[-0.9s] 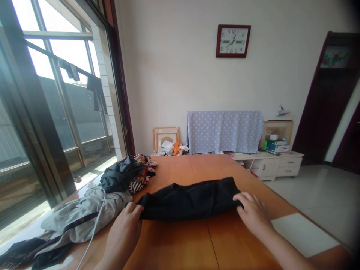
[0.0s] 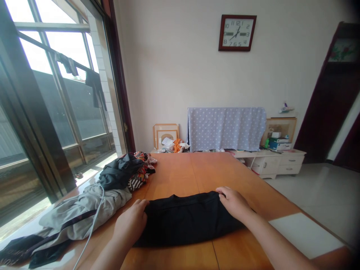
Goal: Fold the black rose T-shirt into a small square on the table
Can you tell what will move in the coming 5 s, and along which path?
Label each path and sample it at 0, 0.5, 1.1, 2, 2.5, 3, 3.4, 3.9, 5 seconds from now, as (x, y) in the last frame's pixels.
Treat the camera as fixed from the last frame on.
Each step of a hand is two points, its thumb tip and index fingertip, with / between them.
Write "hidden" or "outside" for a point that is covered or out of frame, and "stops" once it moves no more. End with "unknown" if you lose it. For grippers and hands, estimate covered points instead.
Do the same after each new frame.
black T-shirt: (186, 220) (183, 220) (187, 216) (191, 218) (187, 216) (186, 216) (179, 217) (165, 220) (171, 221)
left hand: (143, 214)/(149, 205) (144, 206)/(145, 207) (152, 199)/(152, 196) (160, 215)/(155, 203) (197, 214)/(196, 203) (219, 224)/(216, 209) (218, 226)/(215, 209) (177, 227)/(181, 221) (135, 228)/(129, 231)
right hand: (223, 196)/(216, 192) (221, 198)/(218, 197) (219, 191)/(217, 190) (220, 202)/(221, 192) (239, 201)/(246, 205) (238, 201)/(240, 201) (225, 192)/(220, 188) (189, 204)/(188, 199) (178, 226)/(177, 209)

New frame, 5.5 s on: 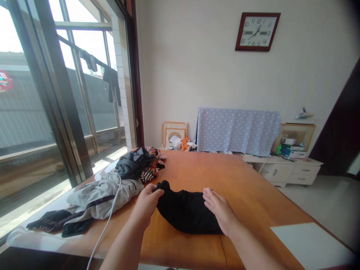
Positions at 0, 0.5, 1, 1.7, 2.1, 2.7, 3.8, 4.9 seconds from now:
black T-shirt: (188, 211) (206, 209) (208, 211) (205, 210) (203, 209) stops
left hand: (164, 191)/(161, 193) (214, 193)/(211, 194) (197, 188)/(197, 190) (210, 208)/(208, 194) (210, 212)/(207, 195) (183, 185)/(184, 184) (201, 198)/(200, 191) (186, 222)/(189, 214)
right hand: (209, 190)/(203, 189) (231, 188)/(216, 192) (222, 201)/(221, 190) (207, 200)/(208, 192) (209, 204)/(208, 193) (215, 192)/(212, 187) (209, 197)/(208, 190) (204, 211)/(201, 210)

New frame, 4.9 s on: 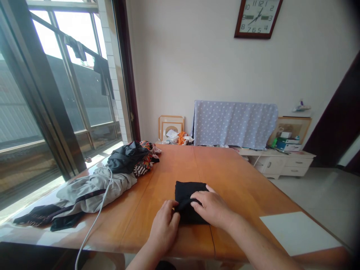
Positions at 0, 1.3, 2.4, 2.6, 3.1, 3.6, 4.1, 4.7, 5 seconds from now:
left hand: (176, 214)/(179, 206) (169, 202)/(169, 210) (195, 204)/(191, 191) (198, 208)/(192, 191) (197, 194)/(198, 185) (198, 201)/(199, 187) (200, 201)/(199, 186) (172, 203)/(169, 195) (169, 207)/(170, 199)
right hand: (194, 203)/(191, 202) (204, 197)/(199, 192) (213, 197)/(217, 203) (217, 199)/(220, 205) (199, 186)/(197, 180) (193, 191)/(196, 183) (194, 194)/(196, 184) (220, 201)/(220, 194) (217, 205)/(215, 193)

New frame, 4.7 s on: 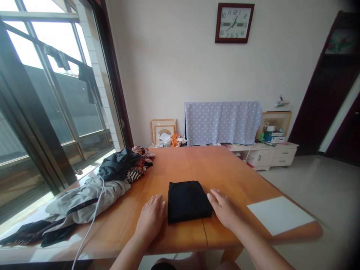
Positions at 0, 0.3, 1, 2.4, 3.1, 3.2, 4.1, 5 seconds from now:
black T-shirt: (188, 201) (188, 201) (188, 200) (189, 211) (190, 210) (190, 211) (185, 212) (188, 211)
left hand: (165, 204)/(163, 197) (162, 207)/(163, 200) (202, 225)/(199, 198) (171, 190)/(178, 194) (176, 197)/(177, 191) (179, 200)/(179, 193) (183, 202)/(180, 191) (184, 200)/(178, 191)

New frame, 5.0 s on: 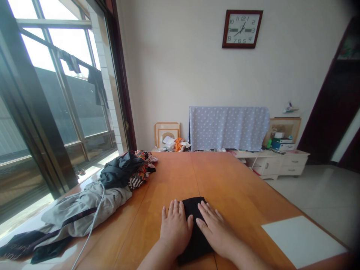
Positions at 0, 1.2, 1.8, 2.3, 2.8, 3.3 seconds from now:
black T-shirt: (194, 229) (198, 219) (214, 194) (227, 169) (231, 164) (232, 164)
left hand: (191, 215)/(184, 203) (195, 201)/(192, 196) (204, 183)/(198, 182) (218, 169)/(214, 163) (226, 165)/(221, 159) (224, 164)/(222, 161)
right hand: (200, 220)/(199, 205) (230, 226)/(226, 216) (225, 195)/(218, 190) (236, 171)/(232, 168) (239, 162)/(244, 158) (241, 163)/(243, 160)

